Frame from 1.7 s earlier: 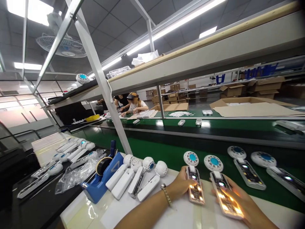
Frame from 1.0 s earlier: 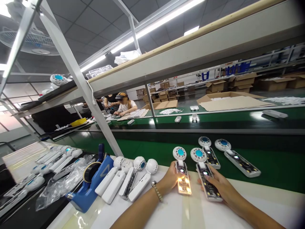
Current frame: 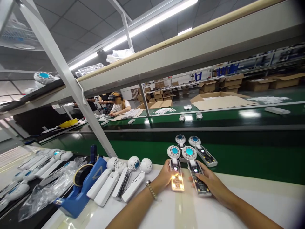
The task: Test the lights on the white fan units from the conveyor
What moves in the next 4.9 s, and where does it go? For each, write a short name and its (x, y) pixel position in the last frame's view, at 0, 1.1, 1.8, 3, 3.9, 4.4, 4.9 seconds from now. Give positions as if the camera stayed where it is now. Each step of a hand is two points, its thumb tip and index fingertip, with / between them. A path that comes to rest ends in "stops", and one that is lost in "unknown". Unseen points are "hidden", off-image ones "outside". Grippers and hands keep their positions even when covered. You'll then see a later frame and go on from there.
white handheld fan: (176, 169) (176, 171) (176, 171) (165, 196) (153, 183) stops
white handheld fan: (195, 171) (196, 173) (196, 173) (189, 192) (174, 198) stops
white handheld fan: (182, 146) (182, 146) (182, 146) (182, 146) (154, 143) (142, 142) (220, 178)
white handheld fan: (203, 151) (203, 151) (203, 151) (203, 151) (161, 142) (145, 138) (231, 170)
white handheld fan: hidden hidden hidden (273, 153) (252, 149) (242, 151) (267, 171)
left hand: (180, 172)/(175, 163) (181, 179)/(175, 164) (180, 179)/(175, 164) (171, 173)/(169, 184) unknown
right hand: (194, 171)/(196, 161) (196, 173)/(196, 162) (196, 174)/(196, 162) (188, 176)/(178, 180) (245, 154)/(248, 152) (241, 160)/(240, 153) (227, 173)/(212, 169)

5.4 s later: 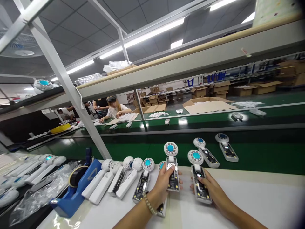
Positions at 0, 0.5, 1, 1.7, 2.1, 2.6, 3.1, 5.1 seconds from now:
white handheld fan: (172, 167) (173, 171) (173, 172) (173, 172) (172, 171) (174, 173) (174, 173) (178, 190)
white handheld fan: (199, 177) (196, 180) (195, 181) (195, 180) (195, 180) (194, 180) (194, 179) (199, 200)
left hand: (176, 167)/(174, 165) (177, 175)/(172, 164) (179, 176)/(173, 164) (178, 176)/(174, 165) (179, 176)/(174, 166) (180, 182)/(174, 165) (181, 183)/(175, 165) unknown
right hand: (197, 175)/(197, 166) (194, 177)/(194, 168) (194, 179)/(193, 170) (194, 179)/(193, 169) (194, 180)/(192, 169) (195, 184)/(192, 168) (196, 184)/(192, 168) (200, 185)/(195, 185)

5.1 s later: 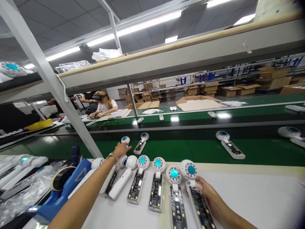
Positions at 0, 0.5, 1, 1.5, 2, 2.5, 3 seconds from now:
white handheld fan: (197, 196) (189, 180) (194, 186) stops
white handheld fan: hidden (128, 143) (132, 142) (193, 140) (180, 157) (180, 156) (176, 156)
white handheld fan: (141, 144) (135, 143) (136, 138) (211, 137) (226, 162) (212, 168) (209, 170)
right hand: (196, 181)/(190, 180) (191, 168)/(185, 175) (197, 166)/(193, 163) (188, 137)/(183, 139) (212, 163)/(209, 159) (208, 168)/(204, 163) (207, 170)/(203, 165)

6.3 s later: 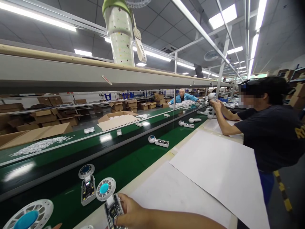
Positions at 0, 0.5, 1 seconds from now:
white handheld fan: (112, 205) (138, 211) (139, 225)
right hand: outside/(110, 202) (141, 178)/(128, 211) (131, 211)/(143, 216)

